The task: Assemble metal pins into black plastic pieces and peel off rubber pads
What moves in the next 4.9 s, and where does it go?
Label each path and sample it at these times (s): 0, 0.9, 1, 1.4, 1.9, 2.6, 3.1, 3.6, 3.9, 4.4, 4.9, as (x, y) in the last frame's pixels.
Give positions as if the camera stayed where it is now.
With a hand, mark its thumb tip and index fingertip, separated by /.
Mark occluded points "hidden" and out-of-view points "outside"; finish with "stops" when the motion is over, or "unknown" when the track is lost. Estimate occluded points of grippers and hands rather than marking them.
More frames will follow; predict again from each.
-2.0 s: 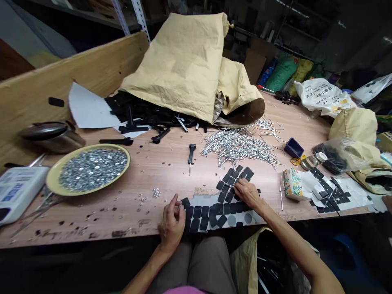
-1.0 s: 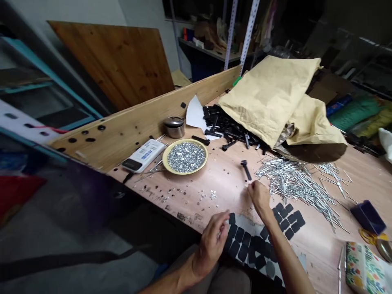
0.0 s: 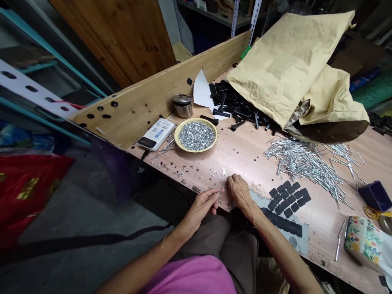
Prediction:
left hand: (222, 193)/(224, 190) (251, 201)/(248, 194) (253, 202)/(251, 194) (260, 206)/(256, 197) (268, 218)/(262, 210) (267, 217)/(271, 218) (265, 219)/(267, 217) (267, 210)/(271, 211) (269, 217)/(271, 218) (283, 213)/(280, 207) (243, 198)/(245, 192)
right hand: (231, 184)/(226, 185) (254, 193)/(256, 193) (256, 196)/(257, 195) (264, 202)/(262, 194) (271, 215)/(262, 209) (277, 220)/(270, 217) (271, 215)/(266, 219) (279, 211)/(271, 208) (275, 211)/(273, 220) (276, 218)/(266, 217) (304, 202)/(298, 204)

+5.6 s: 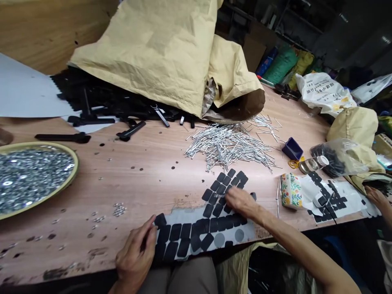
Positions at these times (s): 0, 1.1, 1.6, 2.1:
thin metal pin: (220, 196) (222, 191) (264, 224) outside
left hand: (151, 231)/(155, 218) (155, 228)/(159, 215) (145, 276)/(158, 262) unknown
right hand: (228, 190)/(229, 197) (228, 188)/(228, 195) (270, 232)/(264, 235) outside

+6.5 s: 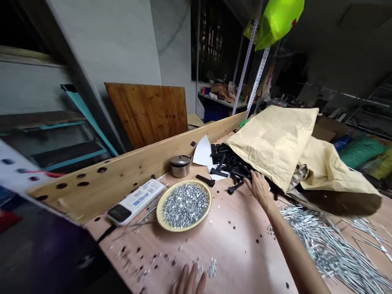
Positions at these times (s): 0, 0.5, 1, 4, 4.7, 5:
bunch of black plastic pieces: hidden hidden hidden outside (228, 243) (229, 235)
right hand: (245, 178)/(249, 172) (237, 161)/(243, 158) (239, 183)/(244, 178) outside/(266, 271) (263, 216)/(265, 217) (252, 230)/(251, 231)

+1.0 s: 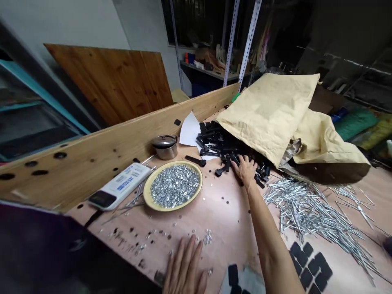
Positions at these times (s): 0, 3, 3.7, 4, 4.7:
bunch of black plastic pieces: hidden (276, 272) (221, 220) (221, 212) (222, 197)
left hand: (204, 270)/(204, 245) outside/(276, 265) (234, 215)/(232, 207) unknown
right hand: (232, 163)/(238, 157) (270, 286)/(256, 242) (257, 192)/(259, 193) (245, 206)/(245, 207) (239, 183)/(241, 184)

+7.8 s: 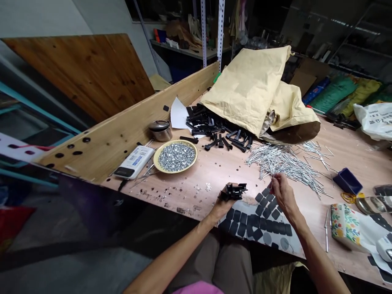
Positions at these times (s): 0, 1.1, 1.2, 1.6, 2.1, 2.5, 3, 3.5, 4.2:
bunch of black plastic pieces: (233, 192) hidden hidden (235, 184) (236, 186) (244, 190) (246, 192) (237, 177) (235, 176)
thin metal pin: hidden hidden hidden hidden (271, 185) (267, 177) (255, 184) hidden hidden
right hand: (272, 178)/(268, 177) (271, 173)/(269, 174) (265, 175)/(265, 179) (268, 177)/(265, 177) (272, 187)/(271, 189) (259, 181)/(262, 178) (254, 180)/(255, 184) (273, 169)/(272, 173) (271, 160)/(270, 161)

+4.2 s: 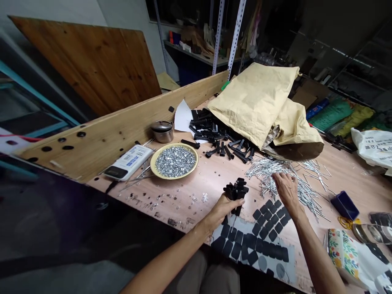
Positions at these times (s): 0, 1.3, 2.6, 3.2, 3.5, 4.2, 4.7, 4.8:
bunch of black plastic pieces: (236, 191) (233, 194) (244, 190) (245, 195) (244, 196) (236, 184) (239, 188) (240, 188)
thin metal pin: hidden hidden (265, 186) (255, 187) (254, 190) hidden hidden hidden
thin metal pin: hidden hidden hidden hidden hidden (260, 191) (243, 188) (242, 188)
left hand: (247, 200)/(245, 193) (244, 201)/(243, 194) (240, 192)/(241, 193) (242, 196)/(243, 197) (238, 196)/(241, 198) (245, 190)/(244, 182) (244, 196)/(244, 186) (244, 196)/(244, 187)
right hand: (273, 177)/(271, 177) (276, 179)/(274, 181) (275, 181)/(274, 178) (261, 188)/(257, 186) (259, 188)/(256, 191) (273, 188)/(279, 183) (251, 185)/(253, 181) (248, 185)/(249, 183)

